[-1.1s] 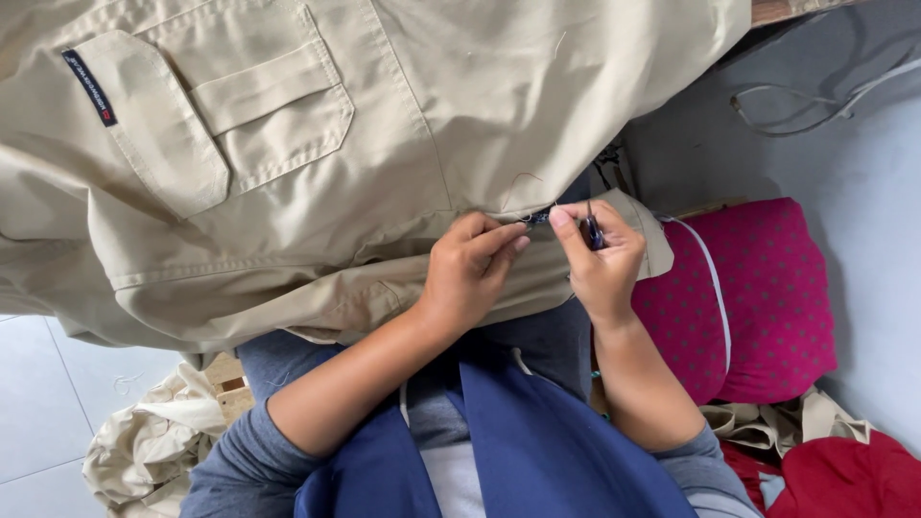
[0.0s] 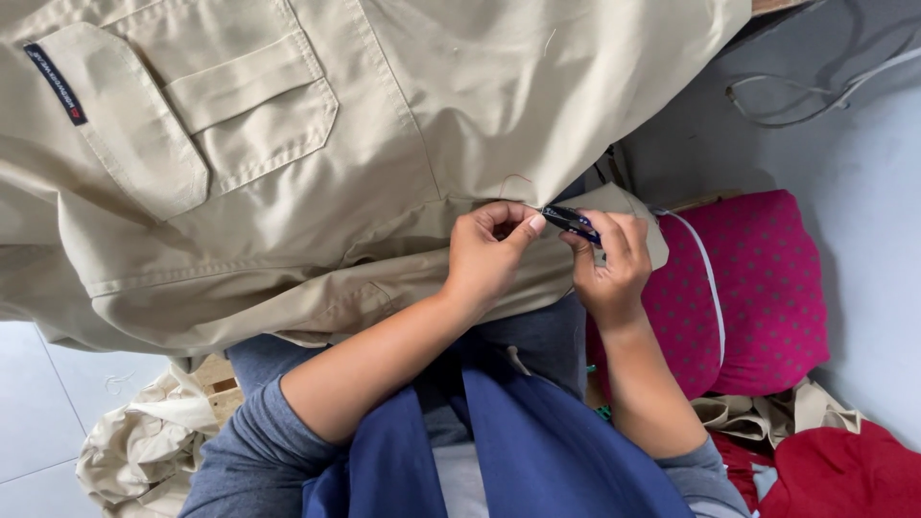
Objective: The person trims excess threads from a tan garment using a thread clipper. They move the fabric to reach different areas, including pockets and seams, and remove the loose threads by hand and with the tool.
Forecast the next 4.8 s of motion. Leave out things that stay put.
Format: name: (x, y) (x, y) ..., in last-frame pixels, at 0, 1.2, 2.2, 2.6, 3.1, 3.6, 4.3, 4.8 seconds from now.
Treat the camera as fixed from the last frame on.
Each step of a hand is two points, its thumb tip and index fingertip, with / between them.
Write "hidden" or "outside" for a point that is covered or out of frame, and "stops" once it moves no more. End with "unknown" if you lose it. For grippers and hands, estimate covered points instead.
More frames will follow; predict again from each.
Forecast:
dark blue thread clipper: (570, 222) (554, 238) (528, 275) (535, 250) (529, 225) (615, 204) (599, 203) (536, 165)
pale thread piece: hidden (486, 214) (499, 235) (503, 242) (511, 237) (473, 220) (481, 221) (471, 219)
left hand: (541, 219)/(541, 218) (478, 221)/(481, 218) (505, 229)/(506, 233) (503, 241)/(502, 245) (510, 250)/(509, 253) (480, 235)/(480, 239) (487, 238)/(489, 239) (479, 238)/(482, 236)
right hand: (558, 230)/(581, 209) (508, 217)/(522, 217) (505, 253)/(509, 253) (550, 238)/(540, 272) (546, 223)/(533, 253) (571, 192)/(582, 182) (563, 185)/(569, 188) (532, 165)/(534, 156)

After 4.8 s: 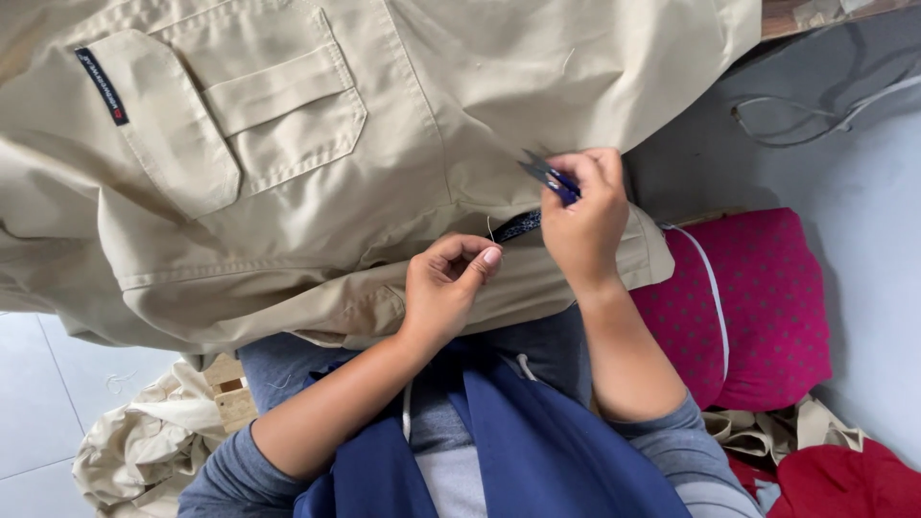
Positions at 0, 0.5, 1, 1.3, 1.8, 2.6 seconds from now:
dark blue thread clipper: (554, 178) (578, 189) (537, 166) (597, 186) (527, 159) (609, 219)
right hand: (549, 178)/(552, 170) (536, 182)/(568, 158) (534, 152)/(540, 147) (572, 164)/(587, 168) (519, 157)/(552, 130) (549, 227)/(593, 194)

